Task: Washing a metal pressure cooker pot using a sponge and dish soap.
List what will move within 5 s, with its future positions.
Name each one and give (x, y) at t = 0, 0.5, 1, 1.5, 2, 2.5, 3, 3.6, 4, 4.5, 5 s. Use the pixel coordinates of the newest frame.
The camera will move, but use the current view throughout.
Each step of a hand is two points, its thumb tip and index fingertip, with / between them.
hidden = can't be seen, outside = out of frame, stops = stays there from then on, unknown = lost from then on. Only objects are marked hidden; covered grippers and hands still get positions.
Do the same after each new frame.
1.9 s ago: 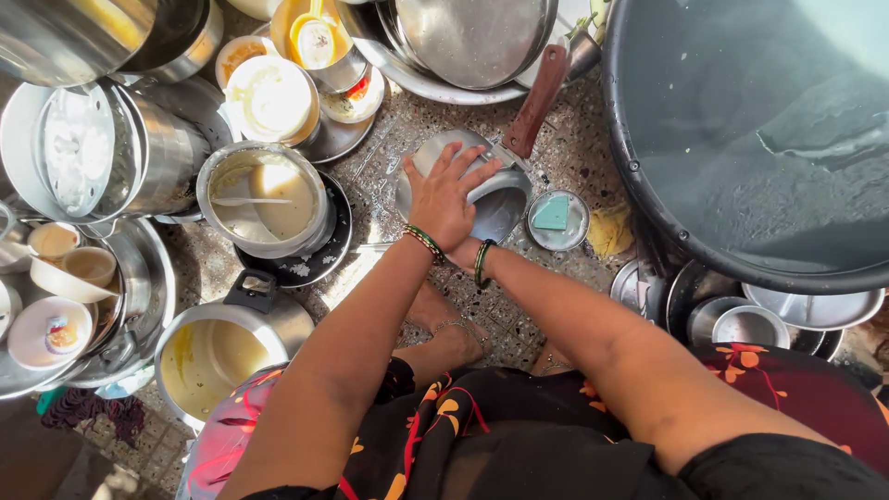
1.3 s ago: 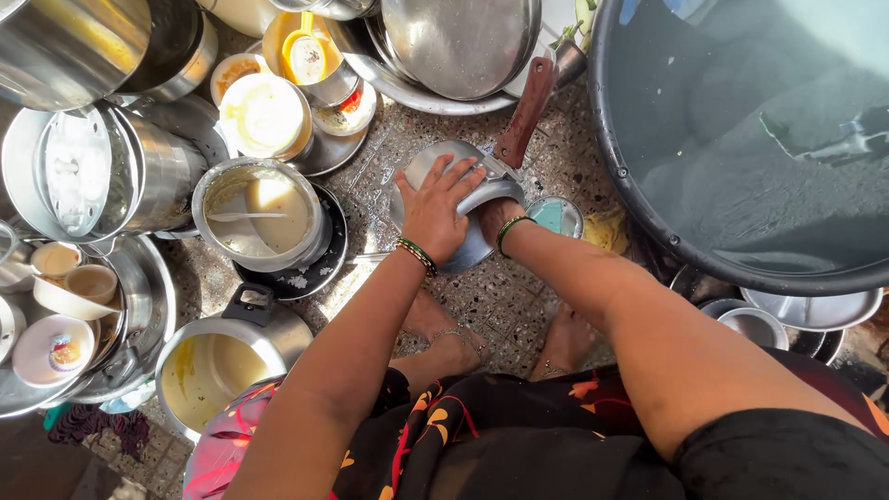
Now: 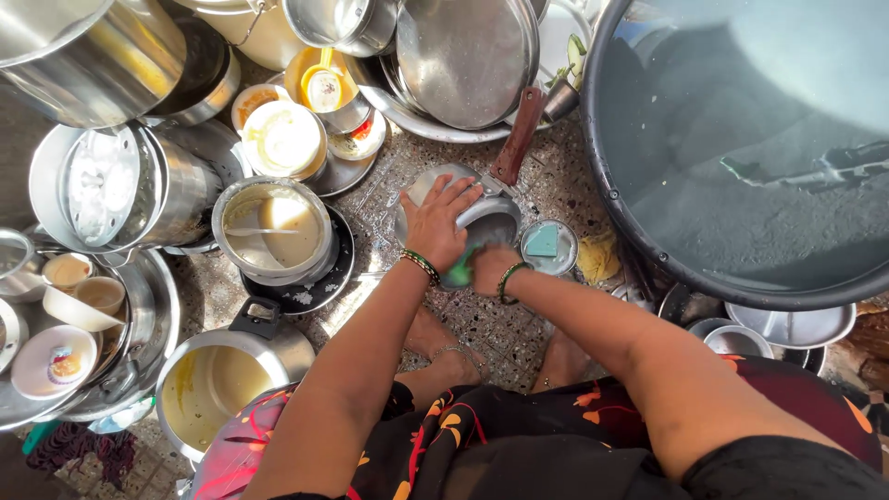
metal pressure cooker with brown handle: (461, 219) (457, 209) (459, 217) (454, 221) (457, 225) (458, 224) (435, 208) (451, 167) (456, 218) stops
green scrub sponge: (458, 272) (453, 275) (447, 277) (468, 267) (490, 257) (497, 256) (421, 281) (464, 155) (466, 269) (484, 260) (484, 242)
left hand: (460, 229)/(480, 187) (461, 233)/(484, 192) (451, 226)/(472, 184) (452, 227)/(475, 185) (456, 226)/(471, 184) (454, 228)/(474, 187) (454, 167)/(480, 151) (435, 274)/(416, 234) (420, 284)/(409, 270) (407, 278)/(406, 271) (409, 274)/(407, 267)
right hand: (475, 276)/(475, 269) (428, 279)/(420, 271) (451, 280)/(453, 263) (481, 268)/(489, 253) (496, 276)/(490, 258) (503, 262)/(490, 245) (445, 298)/(425, 284) (467, 120)/(459, 113) (457, 274)/(451, 257) (478, 274)/(486, 254) (477, 276)/(469, 253)

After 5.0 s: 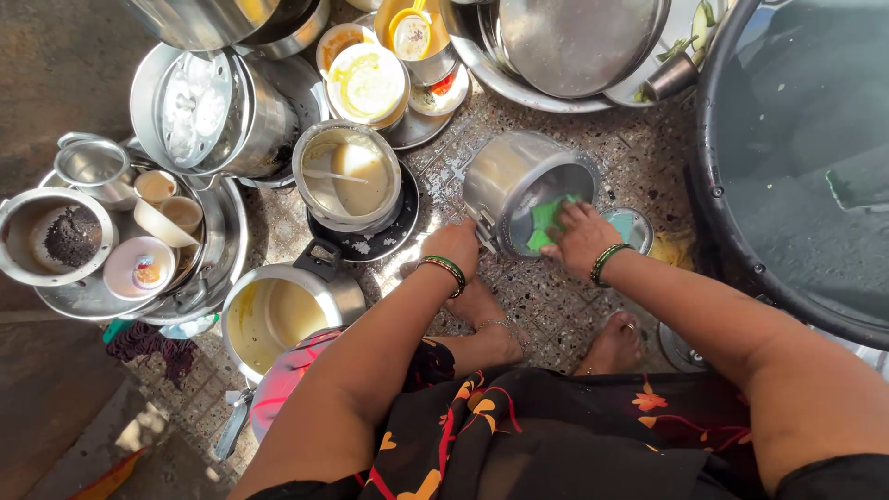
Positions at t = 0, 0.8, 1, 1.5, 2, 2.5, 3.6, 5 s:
metal pressure cooker with brown handle: (529, 194) (538, 199) (533, 205) (530, 212) (524, 217) (525, 215) (532, 222) (539, 227)
left hand: (467, 242)/(466, 234) (474, 246)/(470, 236) (477, 244)/(470, 239) (478, 257)/(468, 252) (481, 256)/(468, 252) (474, 258)/(470, 250) (481, 268)/(472, 263) (483, 265)/(476, 260)
right hand: (533, 255)/(528, 231) (529, 232)/(531, 226) (522, 233)/(518, 214) (530, 213)/(530, 201) (523, 234)/(527, 207) (521, 218)/(519, 209) (513, 237)/(521, 208) (521, 263)/(505, 238)

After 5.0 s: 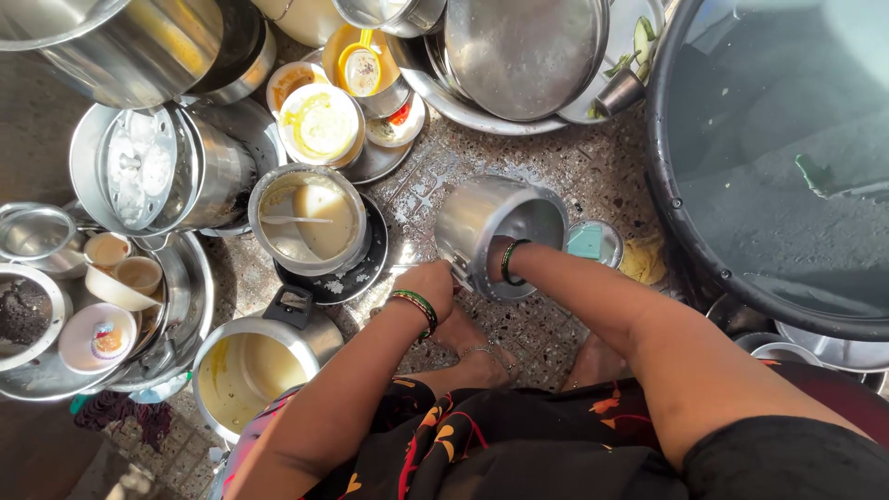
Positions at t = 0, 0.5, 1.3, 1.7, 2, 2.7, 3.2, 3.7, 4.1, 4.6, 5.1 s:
metal pressure cooker with brown handle: (501, 236) (495, 227) (487, 217) (476, 204) (473, 207) (471, 202) (476, 215) (479, 191) (474, 202) (473, 207) (496, 190)
green scrub sponge: hidden hidden (521, 222) (485, 213) (508, 158) (508, 162) (490, 160) (448, 190) (517, 165) (503, 161) (564, 134)
left hand: (450, 281)/(443, 276) (446, 281)/(436, 272) (433, 257)/(431, 211) (445, 239)/(432, 211) (441, 257)/(428, 218) (434, 257)/(428, 237) (441, 267)/(428, 222) (439, 249)/(435, 242) (435, 254)/(433, 254) (435, 266)/(429, 269) (460, 265)/(455, 224)
right hand: (491, 271)/(472, 248) (492, 261)/(487, 248) (531, 216)/(530, 211) (486, 256)/(484, 218) (510, 137)/(521, 126) (511, 150)/(501, 149) (484, 137)/(476, 150) (435, 231)/(411, 205) (519, 145)/(500, 135) (502, 146)/(487, 142) (559, 131)/(562, 91)

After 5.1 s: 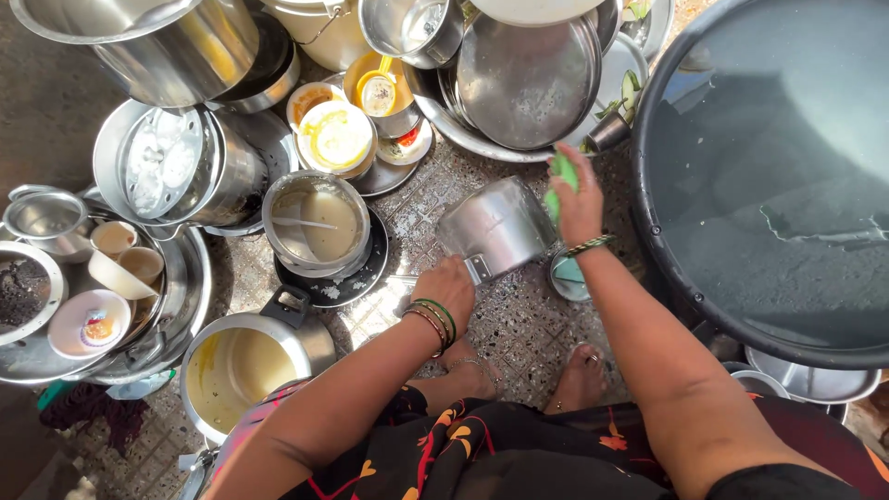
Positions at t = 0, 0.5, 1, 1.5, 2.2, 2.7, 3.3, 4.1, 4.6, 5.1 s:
metal pressure cooker with brown handle: (496, 229) (494, 237) (488, 231) (499, 228) (491, 241) (488, 242) (482, 241) (508, 238) (501, 184) (505, 233)
green scrub sponge: (560, 185) (534, 209) (530, 210) (447, 204) (516, 197) (529, 213) (543, 232) (554, 229) (562, 227) (585, 240)
left hand: (457, 295)/(456, 257) (447, 298)/(442, 295) (445, 292)/(440, 287) (455, 299)/(447, 287) (461, 325)/(450, 299) (464, 323)/(448, 308) (456, 322)/(444, 307) (444, 310)/(437, 294) (463, 269)/(415, 235) (467, 309)/(460, 309)
right hand: (555, 181)/(559, 148) (530, 204)/(525, 201) (530, 192)/(528, 184) (441, 256)/(436, 248) (516, 193)/(518, 192) (489, 174)/(491, 177) (520, 184)/(515, 200) (554, 197)/(528, 212) (589, 167)/(534, 161) (579, 247)/(592, 229)

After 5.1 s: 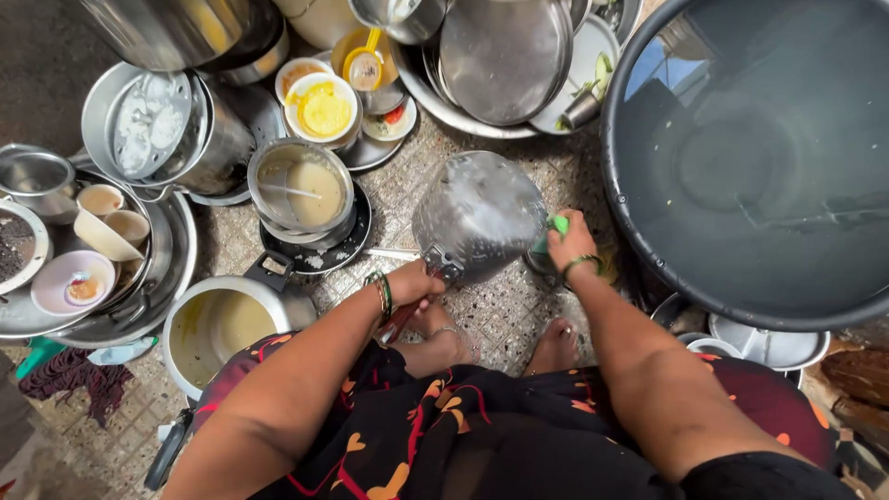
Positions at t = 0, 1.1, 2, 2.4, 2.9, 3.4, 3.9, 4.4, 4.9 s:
metal pressure cooker with brown handle: (479, 215) (471, 244) (478, 246) (481, 252) (474, 246) (470, 249) (468, 250) stops
green scrub sponge: (557, 225) (454, 217) (465, 241) (471, 240) (453, 203) (502, 231) (450, 235) (445, 247) (434, 240)
left hand: (441, 289)/(435, 289) (448, 312)/(415, 265) (431, 316)/(412, 294) (427, 321)/(423, 323) (408, 328)/(409, 321) (413, 322)/(407, 309) (409, 324)/(403, 314) (402, 321)/(401, 327) (404, 320)/(402, 319)
right hand: (552, 231)/(564, 214) (444, 217)/(436, 204) (454, 285)/(438, 266) (456, 264)/(444, 235) (448, 224)/(439, 214) (482, 226)/(476, 203) (439, 254)/(440, 219) (433, 281)/(420, 242) (429, 267)/(413, 240)

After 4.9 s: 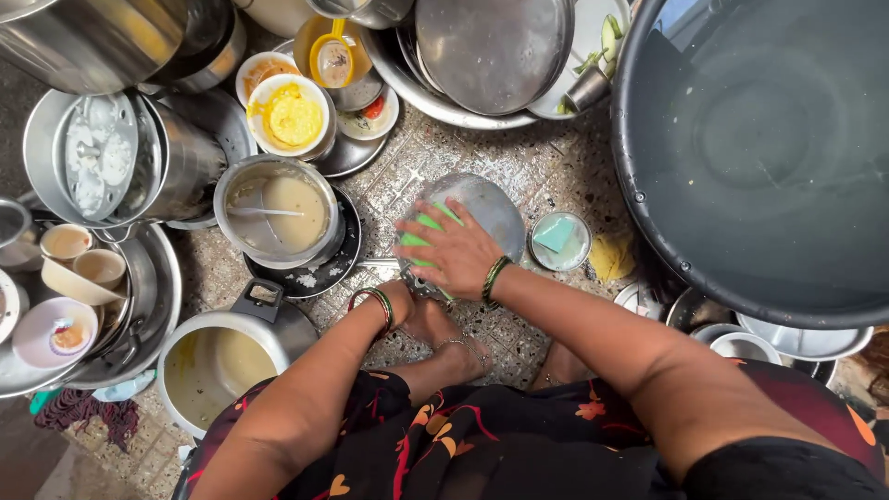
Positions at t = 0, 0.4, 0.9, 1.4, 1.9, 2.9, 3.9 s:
metal pressure cooker with brown handle: (463, 235) (470, 233) (471, 224) (459, 228) (465, 223) (439, 188) (448, 253)
green scrub sponge: (428, 232) (448, 218) (443, 194) (442, 195) (475, 190) (483, 236) (466, 238)
left hand: (407, 310)/(406, 308) (418, 300)/(411, 300) (409, 294)/(410, 289) (407, 294)/(401, 288) (404, 289)/(402, 281) (410, 265)/(390, 238) (464, 262)/(440, 212)
right hand: (425, 262)/(406, 233) (456, 224)/(456, 215) (432, 222)/(435, 201) (436, 169)/(442, 191) (476, 175)/(477, 164) (496, 197)/(487, 201) (461, 269)/(442, 202)

